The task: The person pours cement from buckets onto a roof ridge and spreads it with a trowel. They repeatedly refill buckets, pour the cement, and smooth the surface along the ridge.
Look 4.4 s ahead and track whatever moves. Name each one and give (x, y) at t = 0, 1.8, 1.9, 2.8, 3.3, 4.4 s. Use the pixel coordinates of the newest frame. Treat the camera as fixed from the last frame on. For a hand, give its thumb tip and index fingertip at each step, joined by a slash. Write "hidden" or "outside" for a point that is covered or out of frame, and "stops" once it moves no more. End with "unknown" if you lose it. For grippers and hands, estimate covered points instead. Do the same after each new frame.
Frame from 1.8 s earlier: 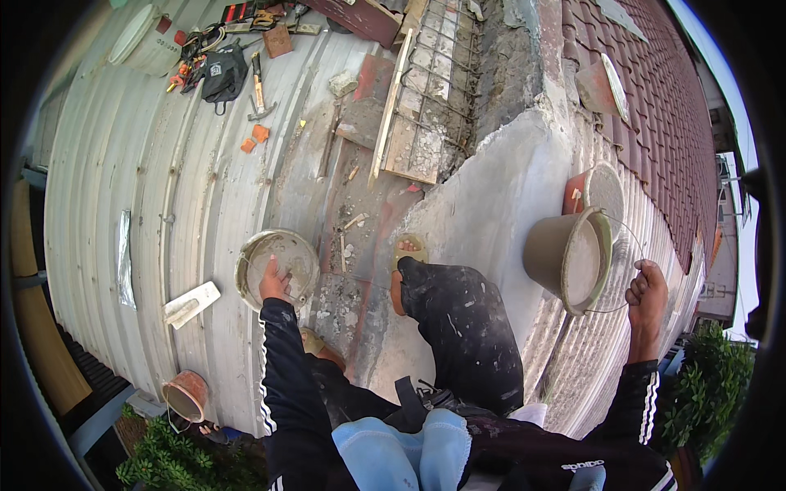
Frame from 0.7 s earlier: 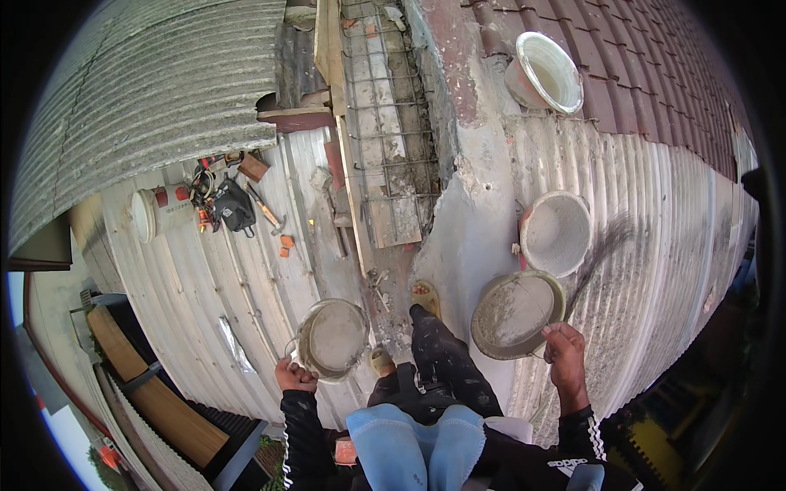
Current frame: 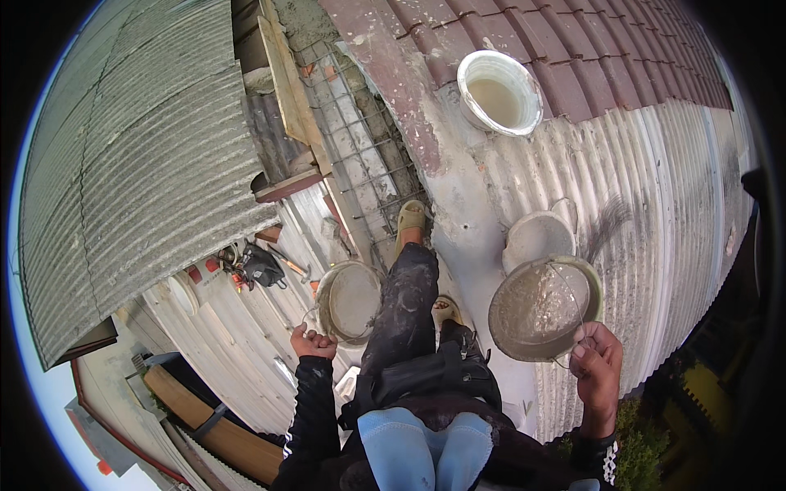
pale green-white cement bucket: (350, 302) (257, 119) (252, 110) (283, 43) (305, 38) hidden
dark olive cement bucket: (544, 308) (344, 3) outside outside outside outside
left hand: (302, 325)/(308, 336) (213, 135)/(215, 142) (208, 123)/(209, 129) (285, 38)/(282, 43) (306, 29)/(308, 36) (258, 16)/(271, 4)
right hand: (582, 346)/(580, 336) outside outside outside outside outside

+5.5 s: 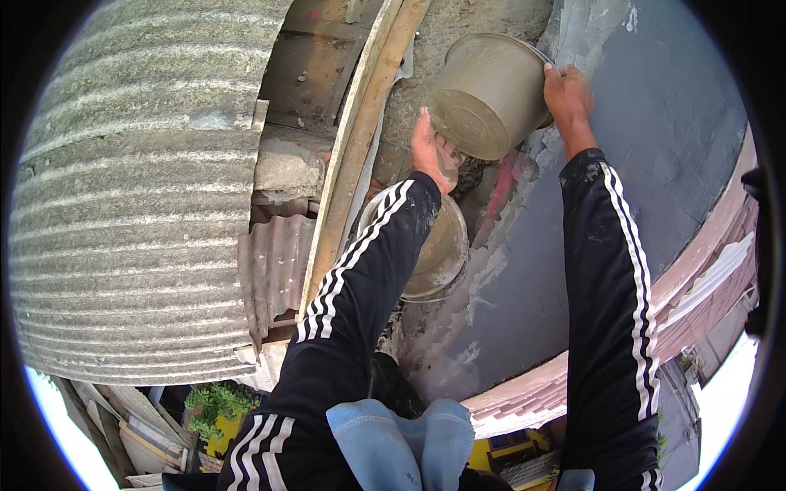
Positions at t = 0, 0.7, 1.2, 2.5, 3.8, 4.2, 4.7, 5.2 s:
pale green-white cement bucket: (432, 249) (432, 249) (432, 249) (432, 249) (431, 187) (425, 193) (413, 210) (418, 195)
dark olive cement bucket: (491, 96) (483, 94) (466, 266) (566, 405) stops
left hand: (423, 108)/(444, 109) (430, 112)/(428, 113) (340, 181)/(387, 169) (352, 294)/(369, 289) (398, 235)/(399, 232) (398, 214)/(398, 204) (388, 237)/(391, 233) (383, 233)/(388, 220)
right hand: (549, 65)/(555, 74) (539, 62)/(547, 71) (513, 380)/(537, 392) (565, 448)/(577, 444) (438, 246)/(441, 239) (422, 224)/(429, 214) (419, 219)/(430, 214) (454, 191)/(467, 194)

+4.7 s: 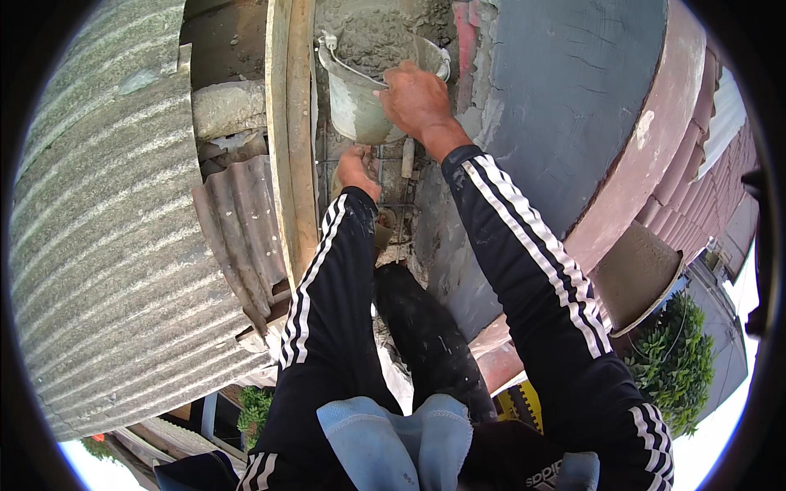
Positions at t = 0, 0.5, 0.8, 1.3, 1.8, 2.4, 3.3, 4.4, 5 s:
pale green-white cement bucket: (372, 88) (371, 71) (370, 63) (370, 69) (370, 67) (411, 61) (414, 10) (339, 62) (634, 177)
cement trowel: (408, 157) (408, 157) (408, 157) (417, 135) (385, 186) stops
left hand: (361, 145)/(365, 142) (352, 137)/(354, 125) (422, 159)/(404, 162) (431, 170)/(414, 171) (365, 147)/(373, 155) (329, 82)/(341, 75) outside (284, 139)/(302, 121) (235, 227)/(268, 203)
right hand: (380, 93)/(392, 85) (409, 48)/(426, 50) (409, 31)/(424, 40) (420, 32)/(427, 36) (421, 29)/(428, 31) (474, 88)/(470, 92) (479, 31)/(470, 29) (357, 114)/(373, 90) unknown

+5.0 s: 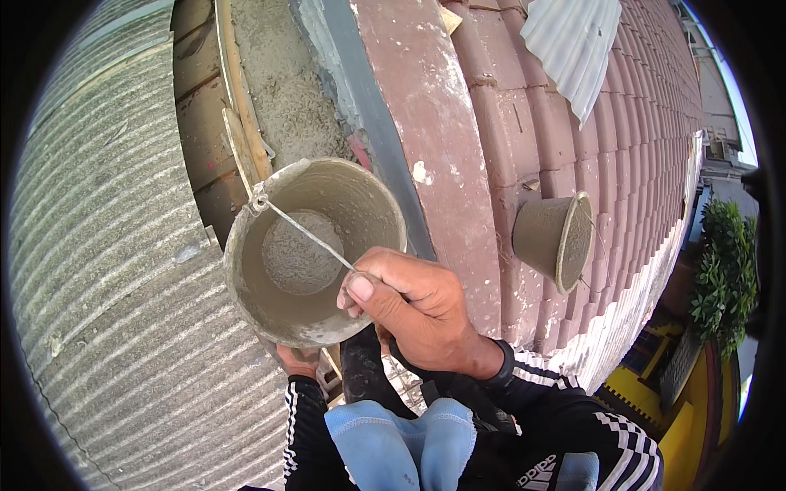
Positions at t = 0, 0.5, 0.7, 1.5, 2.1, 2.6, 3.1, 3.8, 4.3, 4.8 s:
pale green-white cement bucket: (316, 250) (563, 138) (553, 124) (558, 131) (544, 147) stops
cement trowel: (376, 276) (376, 276) (376, 276) (376, 276) (376, 276) (381, 278) (370, 224) (337, 164) (334, 130) (325, 99)
left hand: (278, 325)/(293, 308) (281, 301)/(292, 294) (285, 306)/(293, 300) (253, 293)/(241, 290) (186, 256)/(165, 248) (181, 251)/(152, 248) (183, 250)/(154, 247) unknown

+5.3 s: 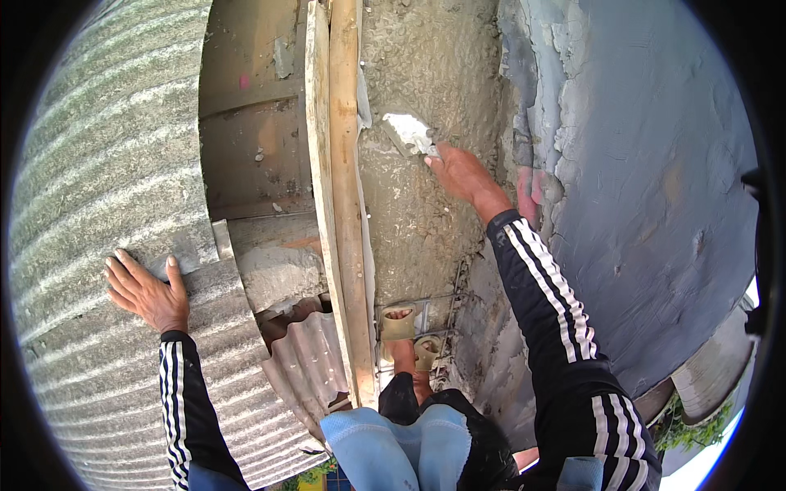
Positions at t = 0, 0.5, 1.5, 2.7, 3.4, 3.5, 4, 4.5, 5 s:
cement trowel: (410, 134) (446, 32) (448, 16) (417, 128) (466, 216) (461, 202) (467, 216) (399, 257) (460, 274)
right hand: (432, 154)/(444, 149) (450, 55)/(462, 55) (444, 48)/(456, 36) (432, 172)/(433, 145) (460, 245)/(459, 241) (464, 237)/(464, 233) (474, 245)/(476, 244) (407, 292)/(419, 276) (458, 297)/(453, 298)

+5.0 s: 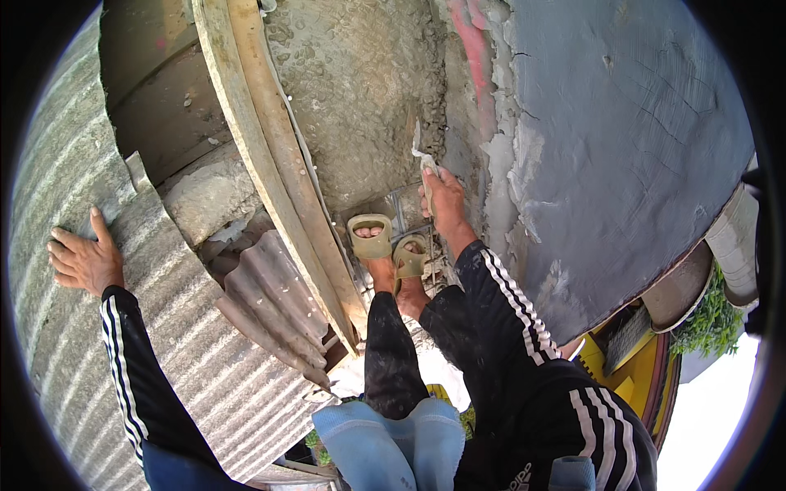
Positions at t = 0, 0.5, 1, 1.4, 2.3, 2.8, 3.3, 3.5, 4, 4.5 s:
cement trowel: (419, 144) (353, 47) (399, 27) outside (319, 6) (298, 7) (317, 62) (379, 23) (407, 99) (431, 164)
right hand: (425, 174)/(421, 178) (371, 85)/(382, 78) (406, 62)/(418, 64) (333, 9)/(352, 7) (341, 44)/(347, 26) (323, 39)/(334, 22) (345, 96)/(357, 82) (388, 67)/(404, 60) (403, 148)/(420, 138) (425, 200)/(434, 201)

